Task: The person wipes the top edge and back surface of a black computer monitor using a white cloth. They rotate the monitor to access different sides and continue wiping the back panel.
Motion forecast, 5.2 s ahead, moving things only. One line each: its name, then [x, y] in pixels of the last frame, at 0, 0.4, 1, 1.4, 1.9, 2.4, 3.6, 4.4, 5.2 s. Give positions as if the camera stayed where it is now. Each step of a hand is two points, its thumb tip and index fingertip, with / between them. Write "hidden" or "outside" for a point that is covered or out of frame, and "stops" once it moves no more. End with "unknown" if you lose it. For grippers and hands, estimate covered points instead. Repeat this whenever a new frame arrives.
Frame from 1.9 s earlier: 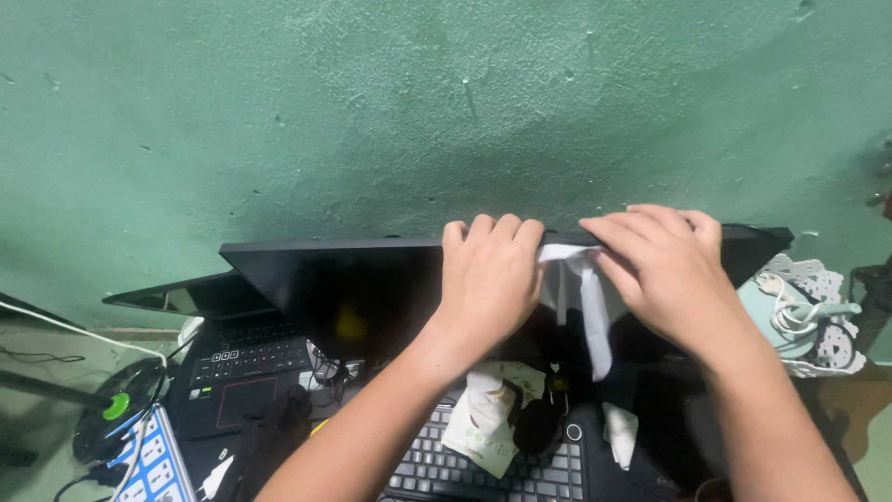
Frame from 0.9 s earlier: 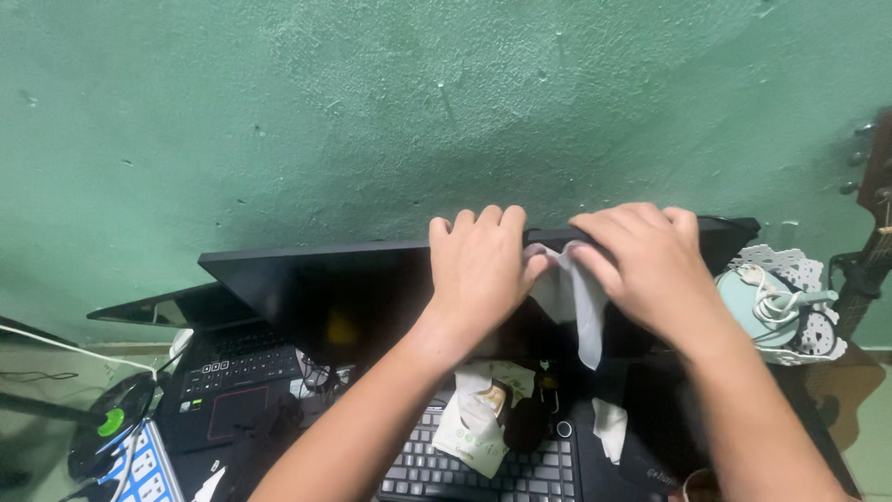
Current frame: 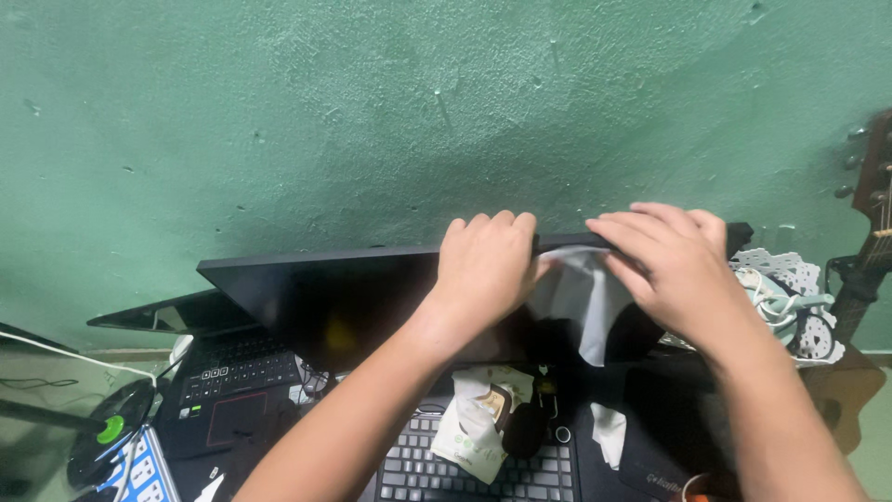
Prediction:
white cloth: [583, 296] [587, 292] [590, 297] [600, 283] [618, 291] [632, 289] [662, 283] [640, 283] [625, 280]
left hand: [551, 267]/[522, 244] [559, 268]/[529, 245] [571, 275]/[530, 249] [572, 271]/[532, 245] [580, 278]/[535, 252] [575, 267]/[545, 259] [582, 257]/[546, 260] stops
right hand: [605, 263]/[597, 225] [613, 260]/[609, 224] [620, 270]/[648, 229] [633, 262]/[656, 263] [539, 319]/[593, 276] [542, 312]/[602, 269] [581, 284]/[641, 260] [566, 288]/[625, 259] [519, 299]/[566, 260]

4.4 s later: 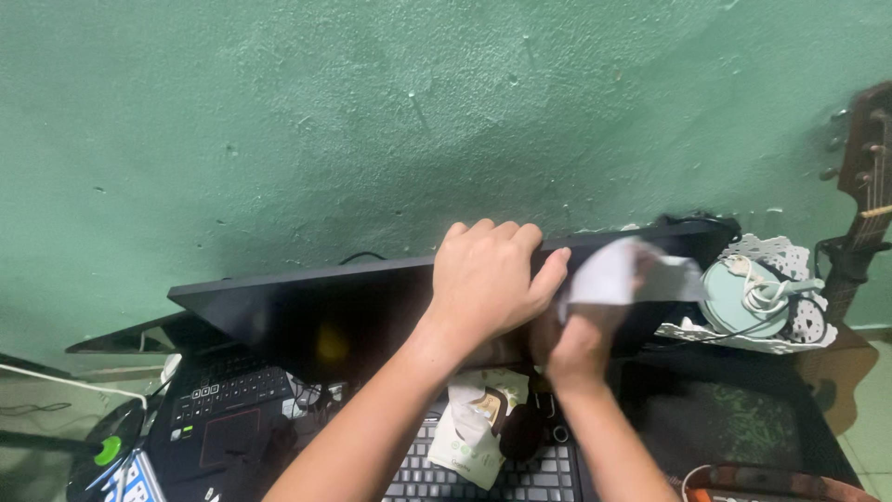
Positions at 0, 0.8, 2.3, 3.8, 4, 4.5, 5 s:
white cloth: [624, 276] [610, 273] [612, 279] [607, 280] [592, 287] [557, 294] [557, 287]
left hand: [564, 255]/[528, 258] [564, 251]/[528, 256] [557, 248]/[526, 255] [539, 248]/[524, 246] [529, 257]/[531, 243] [504, 275]/[512, 251] [449, 284]/[457, 253]
right hand: [551, 285]/[609, 253] [505, 299]/[550, 256] [504, 293]/[526, 264] [524, 273]/[543, 250] [479, 276]/[506, 250] [436, 307]/[472, 267] [465, 292]/[489, 276]

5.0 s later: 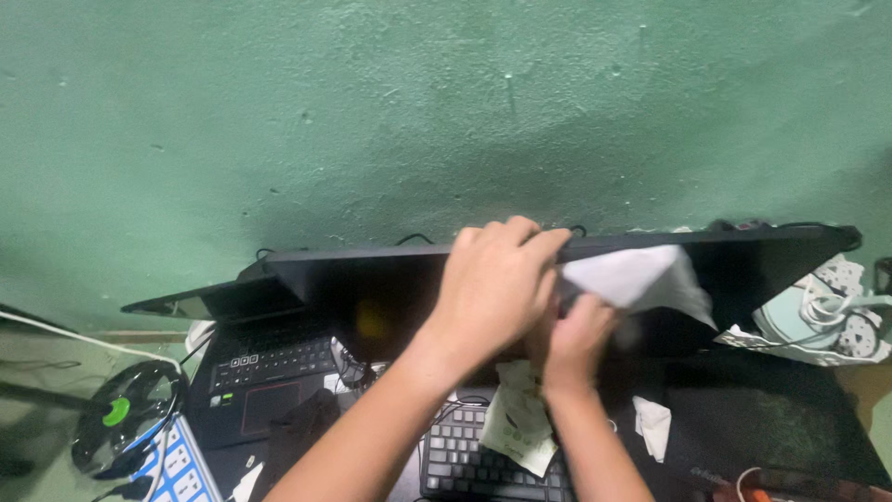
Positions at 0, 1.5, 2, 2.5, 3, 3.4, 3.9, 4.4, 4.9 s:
black computer monitor: [551, 297] [531, 278] [544, 283] [538, 284] [540, 283] [541, 282] [537, 286] [532, 279] [525, 281]
white cloth: [641, 280] [483, 275] [423, 267] [381, 294] [371, 292] [374, 291] [390, 292] [389, 305] [380, 297]
left hand: [549, 266]/[560, 236] [361, 246]/[354, 231] [316, 238]/[326, 229] [294, 247]/[333, 239] [297, 249]/[334, 242] stops
right hand: [542, 278]/[564, 265] [383, 288]/[425, 254] [343, 319]/[358, 268] [338, 346]/[334, 291] [334, 338]/[333, 286] [337, 340]/[338, 291] [347, 340]/[356, 287] [354, 358]/[360, 302] [343, 342]/[352, 283]

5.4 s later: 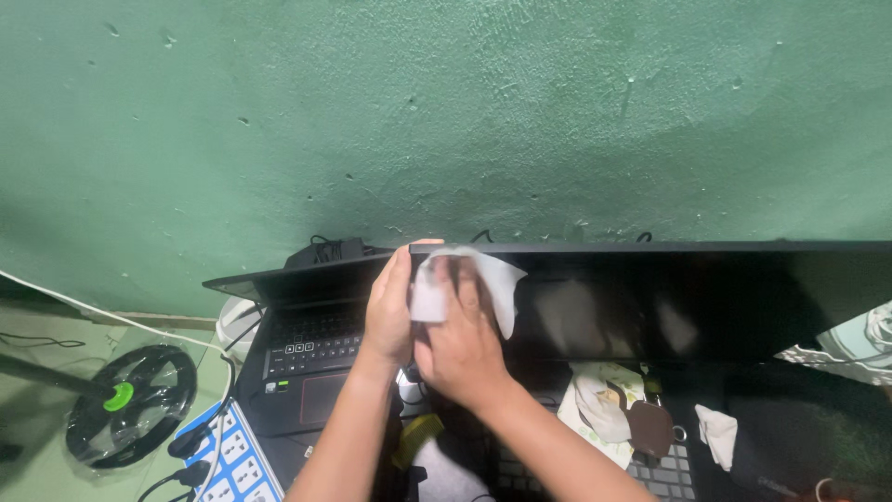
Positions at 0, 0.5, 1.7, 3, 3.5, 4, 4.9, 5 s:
white cloth: [467, 286] [465, 300] [474, 297] [501, 301] [510, 301] [528, 309] [553, 300] [551, 302]
left hand: [400, 251]/[434, 246] [402, 254]/[437, 249] [422, 263]/[441, 245] [446, 266]/[438, 246] [458, 284]/[448, 263] [455, 284]/[445, 269] stops
right hand: [420, 335]/[429, 284] [421, 351]/[420, 296] [426, 348]/[437, 281] [446, 350]/[462, 304] [465, 341]/[492, 293] [463, 351]/[482, 306] [479, 320]/[518, 289] [459, 329]/[499, 296]

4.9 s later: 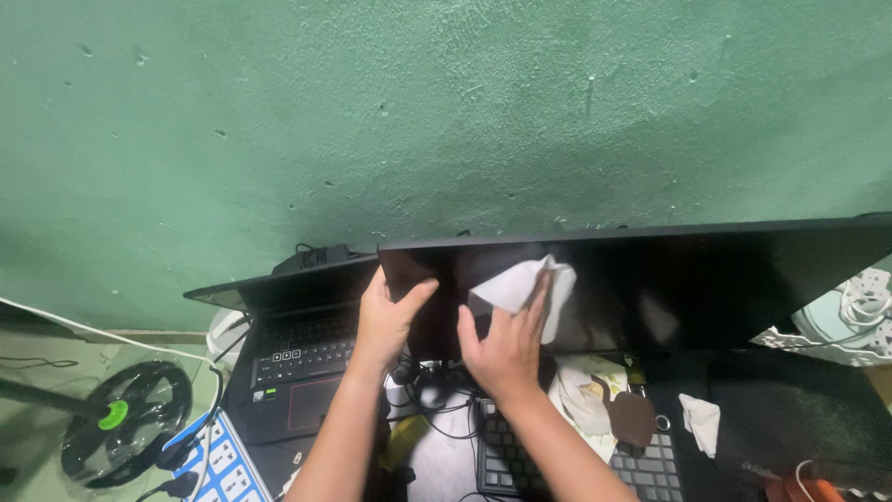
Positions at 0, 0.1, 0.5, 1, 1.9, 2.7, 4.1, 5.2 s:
black computer monitor: [627, 290] [628, 293] [628, 288] [625, 290] [621, 289] [620, 290] [617, 293] [596, 311]
white cloth: [530, 290] [528, 292] [545, 284] [556, 287] [519, 296] [557, 295] [608, 321] [566, 377]
left hand: [431, 288]/[420, 263] [431, 285]/[422, 263] [426, 285]/[415, 262] [397, 268]/[410, 263] [401, 268]/[400, 250] [413, 271]/[401, 251] [409, 274]/[395, 253] [363, 308]/[381, 296]
right hand: [460, 314]/[496, 282] [441, 324]/[477, 290] [456, 321]/[496, 278] [492, 314]/[516, 294] [465, 338]/[490, 297] [497, 322]/[539, 279] [605, 315]/[596, 314] [616, 357]/[598, 335]

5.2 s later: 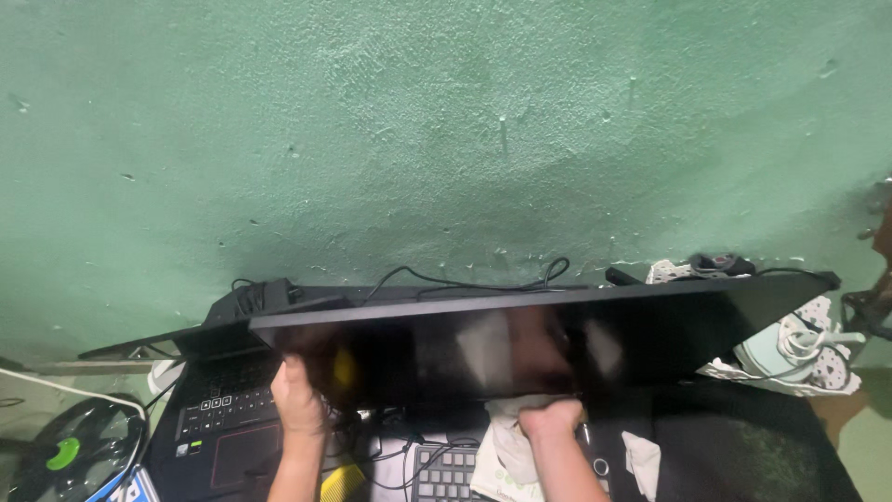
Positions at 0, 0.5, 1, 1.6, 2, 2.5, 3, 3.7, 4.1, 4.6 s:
black computer monitor: [541, 343] [535, 342] [553, 336] [582, 366] [563, 352] [564, 369] [552, 378] [512, 335] [506, 353] [510, 370]
white cloth: [519, 407] [509, 406] [527, 412] hidden hidden hidden hidden [606, 373] [544, 344] [554, 386]
left hand: [291, 353]/[316, 335] [272, 399]/[305, 372] [290, 454]/[316, 428] outside/[383, 491] [361, 462]/[368, 438] [318, 448]/[331, 415] [274, 450]/[282, 423] [508, 352]/[497, 334] [540, 399]/[511, 340] [542, 386]/[523, 386]
right hand: [567, 386]/[551, 362] [556, 315]/[536, 288] [575, 340]/[554, 316] [581, 345]/[560, 329] [569, 325]/[550, 313] [552, 349]/[533, 341] [547, 336]/[527, 334] [651, 353]/[617, 359] [571, 299]/[538, 307] [521, 339]/[512, 336]

